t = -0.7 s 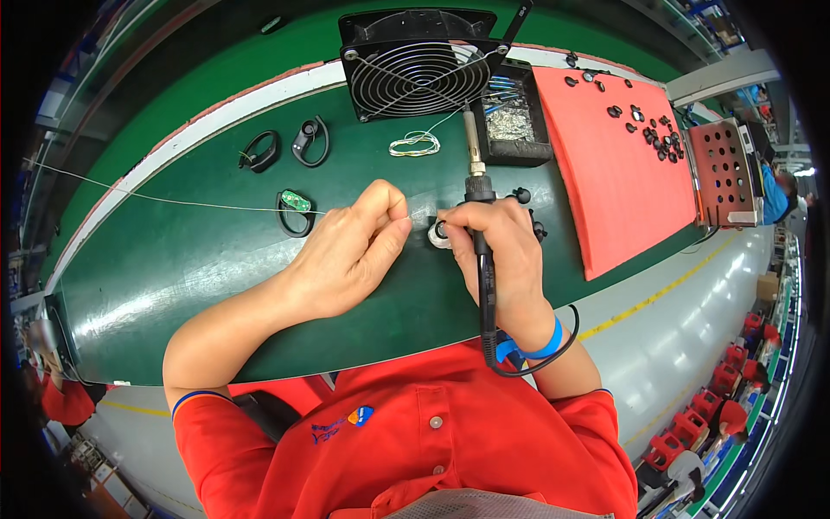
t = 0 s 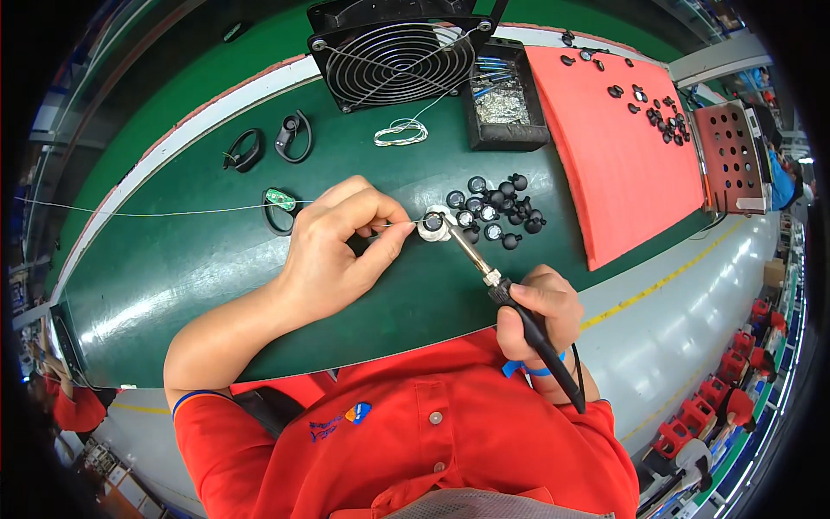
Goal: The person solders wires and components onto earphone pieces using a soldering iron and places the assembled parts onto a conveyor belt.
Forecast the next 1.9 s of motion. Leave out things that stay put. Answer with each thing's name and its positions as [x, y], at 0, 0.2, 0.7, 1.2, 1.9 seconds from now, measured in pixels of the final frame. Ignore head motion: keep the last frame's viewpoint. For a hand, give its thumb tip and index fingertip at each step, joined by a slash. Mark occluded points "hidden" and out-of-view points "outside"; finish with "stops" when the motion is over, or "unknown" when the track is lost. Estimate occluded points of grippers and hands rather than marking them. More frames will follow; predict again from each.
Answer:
thin solder wire: [218, 210] [217, 206] [218, 207] [211, 207] [151, 181]
left hand: [401, 229]/[395, 223] [400, 229]/[399, 221] [400, 229]/[396, 222] [397, 223]/[388, 216] [289, 142]/[286, 131]

